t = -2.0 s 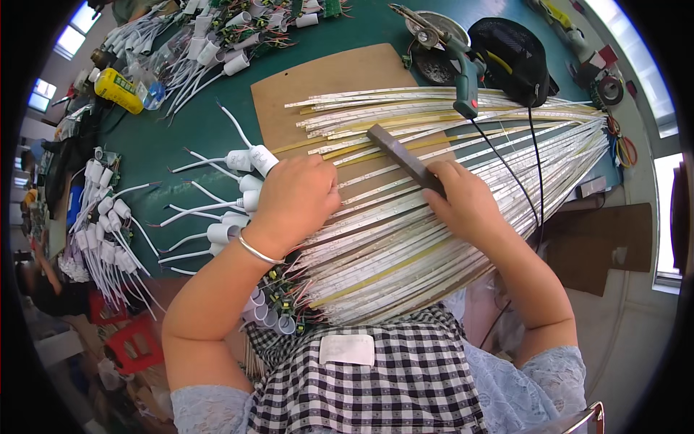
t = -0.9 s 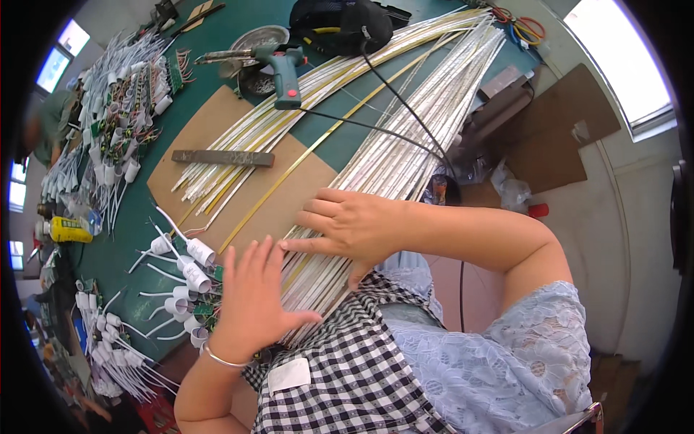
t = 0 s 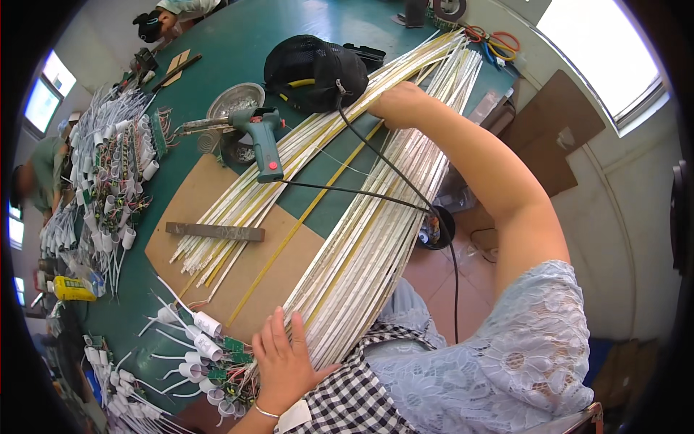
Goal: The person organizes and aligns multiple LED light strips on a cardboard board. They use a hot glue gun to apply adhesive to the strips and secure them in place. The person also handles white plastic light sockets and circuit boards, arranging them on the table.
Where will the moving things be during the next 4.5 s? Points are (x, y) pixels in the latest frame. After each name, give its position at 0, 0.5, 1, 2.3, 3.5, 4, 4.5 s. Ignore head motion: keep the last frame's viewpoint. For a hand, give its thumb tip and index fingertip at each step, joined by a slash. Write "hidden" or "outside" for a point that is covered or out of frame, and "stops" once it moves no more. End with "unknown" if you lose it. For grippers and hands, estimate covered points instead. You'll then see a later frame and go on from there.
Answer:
bundle of LED strips with sockets: (369, 233) (375, 226) (375, 228) (370, 260) (361, 247) (310, 273) (338, 198)
pile of loose LED strips: (309, 139) (309, 139) (320, 136) (297, 155) stops
left hand: (332, 365)/(293, 316) (331, 363)/(293, 317) (300, 349)/(297, 317) (335, 367)/(299, 314) (373, 323)/(330, 269) (331, 284)/(309, 240) (287, 324)/(282, 313)
right hand: (389, 116)/(381, 113) (392, 102)/(396, 90) (407, 76)/(405, 62) (457, 156)/(441, 135) (470, 109)/(448, 97) (475, 80)/(449, 67) (445, 120)/(422, 105)

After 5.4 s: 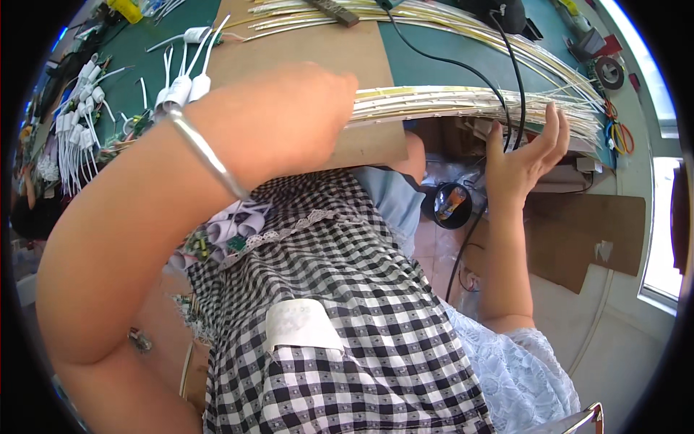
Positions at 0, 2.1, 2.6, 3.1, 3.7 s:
bundle of LED strips with sockets: (401, 105) outside hidden hidden hidden
right hand: (493, 128)/(546, 99) (283, 43)/outside unknown

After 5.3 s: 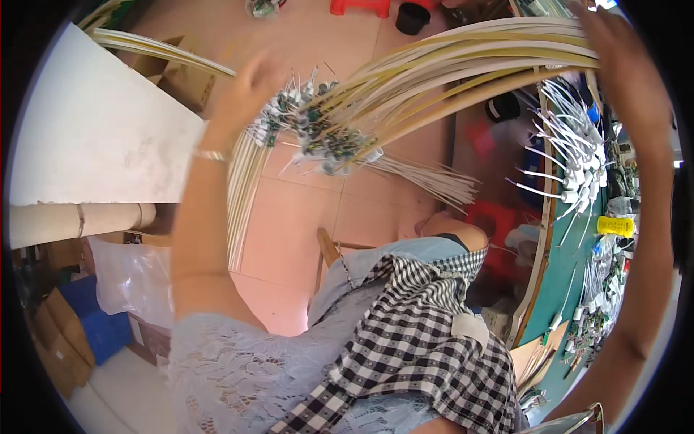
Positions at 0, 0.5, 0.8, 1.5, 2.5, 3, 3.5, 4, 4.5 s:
bundle of LED strips with sockets: (477, 60) (440, 117) (467, 133) (429, 108) (422, 142) (432, 177) (375, 141) (368, 155) (388, 178)
left hand: (286, 85)/(282, 61) (397, 170)/(432, 182) (392, 127)/(407, 119) (333, 150)/(371, 147) (399, 125)/(420, 120) (389, 142)/(388, 149) (294, 97)/(297, 99) (361, 170)/(391, 161) (390, 168)/(398, 173)
right hand: (590, 39)/outside (598, 123)/(578, 87) (601, 182)/(594, 169) (541, 97)/(525, 76) (555, 220)/(554, 202) (516, 270)/(526, 200) (479, 229)/(476, 186) (385, 168)/(388, 155) (399, 197)/(398, 173)

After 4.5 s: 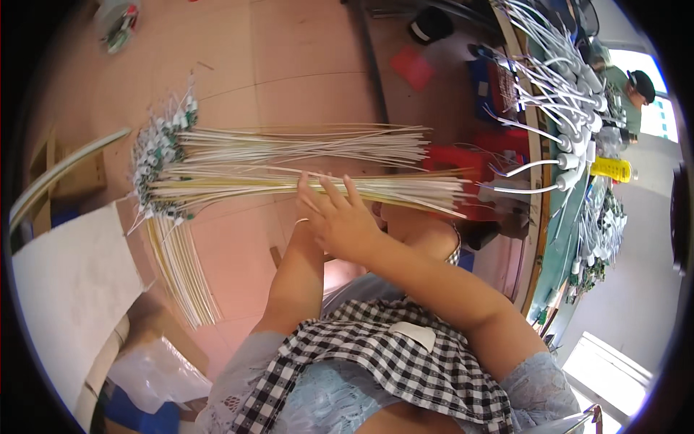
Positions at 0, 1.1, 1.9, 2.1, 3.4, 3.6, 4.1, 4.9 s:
bundle of LED strips with sockets: (304, 189) (296, 139) (291, 130) stops
single white LED strip with socket: hidden (527, 335) (528, 343) (521, 335) (518, 349) (524, 340) (534, 296) (372, 88)
left hand: (302, 170)/(315, 167) (280, 141)/(275, 143) (516, 283)/(530, 281) (515, 274)/(523, 272) (517, 275)/(522, 274) (523, 270)/(527, 268) (525, 136)/(524, 130) (54, 102)/(59, 82)
right hand: (321, 229)/(306, 202) (351, 226)/(351, 202) (488, 379)/(492, 374) (501, 371)/(504, 367) (504, 370)/(508, 367) (504, 380)/(508, 378) (493, 349)/(510, 342) (528, 305)/(536, 296)

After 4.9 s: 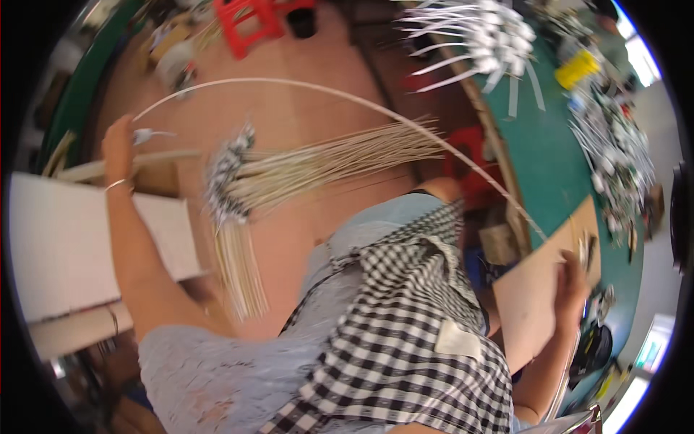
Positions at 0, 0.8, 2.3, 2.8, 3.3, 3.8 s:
single white LED strip with socket: (358, 100) (347, 177) (317, 193) (302, 178) (339, 147) hidden
left hand: (128, 130)/(130, 117) (263, 235)/(262, 222) (206, 215)/(211, 204) (211, 202)/(216, 199) (306, 256)/(306, 252) (299, 217)/(301, 215)
right hand: (559, 267)/(564, 253) (424, 170)/(423, 165) (402, 166)/(393, 158) (387, 161)/(382, 156) (402, 143)/(401, 142) (370, 168)/(367, 159)

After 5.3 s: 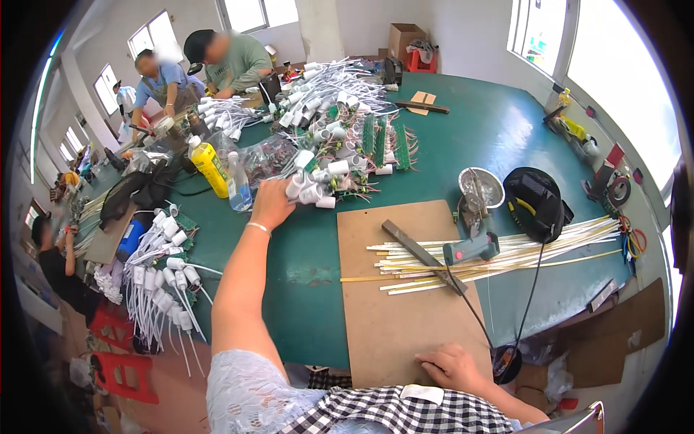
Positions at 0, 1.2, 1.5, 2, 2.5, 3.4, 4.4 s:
bunch of white wired sockets: (314, 187) (294, 255) stops
small bunch of white wired sockets: (342, 157) (315, 156) (314, 218) stops
green circuit board panels with sockets: (385, 144) (385, 144) (385, 144) (385, 144) (370, 141) (373, 165) (356, 160)
left hand: (292, 201)/(297, 175) (305, 192)/(314, 185) (293, 243)/(302, 230) (311, 182)/(312, 142) (316, 178)/(319, 147) (311, 208)/(318, 180) (300, 172)/(307, 151)
right hand: (423, 367)/(418, 358) (346, 158)/(337, 140) (357, 235)/(347, 209) (356, 208)/(347, 190) (373, 146)/(399, 142) (380, 182)/(397, 173) (357, 172)/(361, 179)

